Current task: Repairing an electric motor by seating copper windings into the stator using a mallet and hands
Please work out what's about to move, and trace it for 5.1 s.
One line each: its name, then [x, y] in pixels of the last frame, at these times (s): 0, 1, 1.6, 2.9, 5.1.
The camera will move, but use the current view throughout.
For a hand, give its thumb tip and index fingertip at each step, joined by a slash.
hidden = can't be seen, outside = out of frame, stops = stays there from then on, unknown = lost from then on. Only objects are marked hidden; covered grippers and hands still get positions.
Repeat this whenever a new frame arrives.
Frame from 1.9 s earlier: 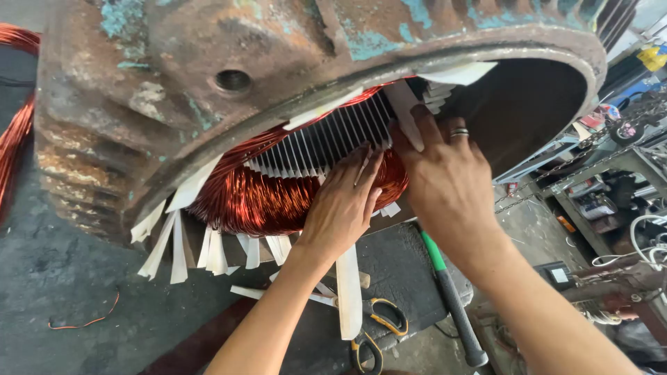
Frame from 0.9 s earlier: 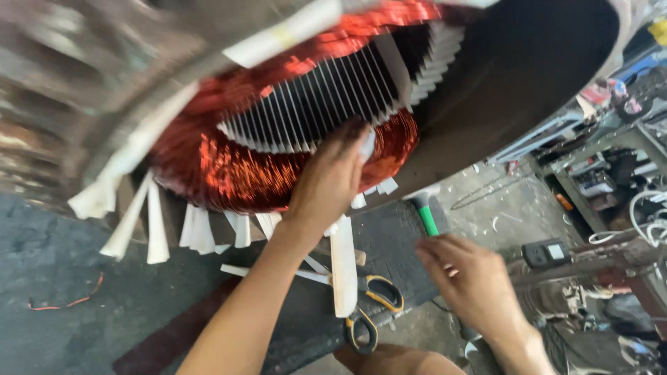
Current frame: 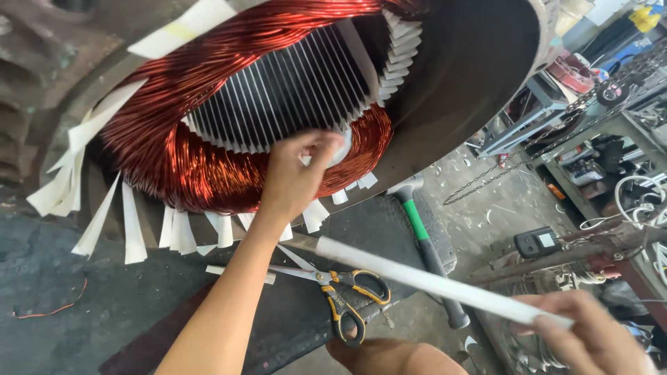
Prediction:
white insulation paper strip: [443, 285] [400, 171] [371, 102] [338, 58] [339, 67]
left hand: [336, 143]/[345, 142] [382, 150]/[366, 103] [371, 86]/[365, 67] [390, 111]/[363, 75] [348, 203]/[315, 170]
right hand: [533, 320]/[529, 329] [440, 226]/[444, 204] [394, 131]/[404, 126] [373, 217]/[399, 186] [569, 262]/[546, 222]

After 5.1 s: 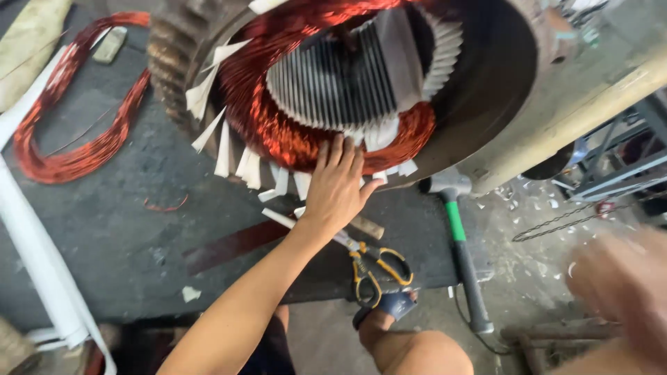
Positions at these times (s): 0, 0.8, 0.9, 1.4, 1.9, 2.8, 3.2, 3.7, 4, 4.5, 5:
green-handled rubber mallet: [460, 242] [454, 244] [453, 245] [452, 249] [473, 258] [374, 154] [366, 159] [381, 137] [374, 159] [381, 140] [385, 118]
dark red flat tool with blue spots: [238, 245] [245, 233] [242, 248] [291, 248] [324, 153] [348, 143] [344, 143] [346, 133] [345, 138] [343, 133] [342, 131]
left hand: [381, 180]/[358, 149] [218, 253]/[218, 249] [211, 252]/[210, 253] [290, 282]/[287, 237] [326, 198]/[323, 195] [358, 171]/[351, 166] [355, 169]/[351, 164] [354, 171]/[351, 167] [355, 168]/[350, 162] [350, 169]/[346, 160] [349, 174]/[341, 162]
right hand: [564, 241]/[549, 203] [445, 270]/[460, 260] [445, 270]/[459, 259] [446, 276]/[462, 276] [464, 294]/[466, 278] [365, 152]/[360, 124] [367, 160]/[359, 131] [377, 142]/[375, 113] [372, 160]/[362, 130] [377, 143]/[370, 117] [381, 128]/[377, 92]

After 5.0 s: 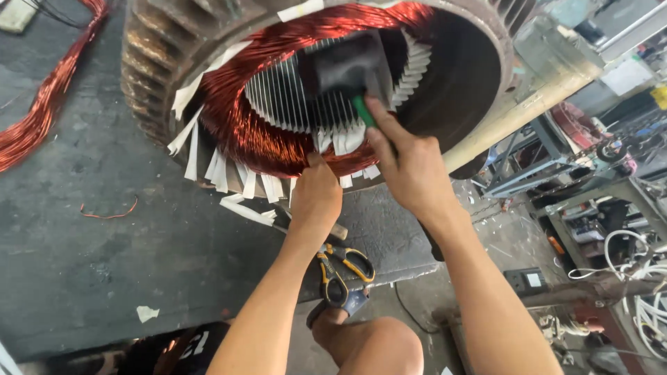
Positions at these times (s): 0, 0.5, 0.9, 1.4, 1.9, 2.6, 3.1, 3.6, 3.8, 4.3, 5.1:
green-handled rubber mallet: [375, 130] [364, 134] [370, 126] [371, 142] [361, 149] [364, 139] [359, 154] [361, 147] [355, 163] [377, 163] [352, 168]
left hand: [322, 178]/[312, 165] [321, 172]/[314, 162] [324, 180]/[316, 171] [327, 189]/[321, 183] [325, 182]/[322, 177] [323, 174]/[319, 168] stops
right hand: [366, 138]/[361, 103] [365, 164]/[359, 144] [360, 136]/[354, 98] [366, 147]/[359, 119] [353, 153]/[345, 129] [360, 148]/[354, 118] [356, 160]/[351, 131] [353, 164]/[348, 135] [344, 166]/[340, 140] [371, 160]/[367, 128] [340, 163]/[336, 137]

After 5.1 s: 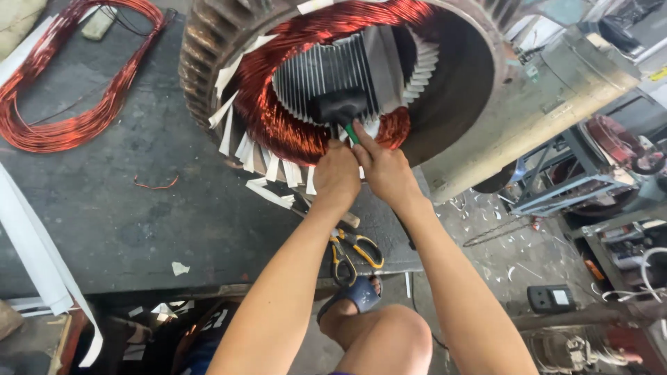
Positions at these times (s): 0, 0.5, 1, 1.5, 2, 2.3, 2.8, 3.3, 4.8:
green-handled rubber mallet: [363, 151] [434, 243] [427, 242] [421, 240] stops
dark red flat tool with blue spots: [333, 132] [254, 213] [236, 212] stops
left hand: [341, 160]/[338, 155] [235, 229]/[216, 234] [348, 186]/[345, 147] [353, 192]/[344, 144] [347, 161]/[346, 140] stops
right hand: [353, 149]/[350, 125] [424, 244]/[428, 225] [385, 193]/[387, 190] [362, 149]/[352, 138] [352, 162]/[353, 138] stops

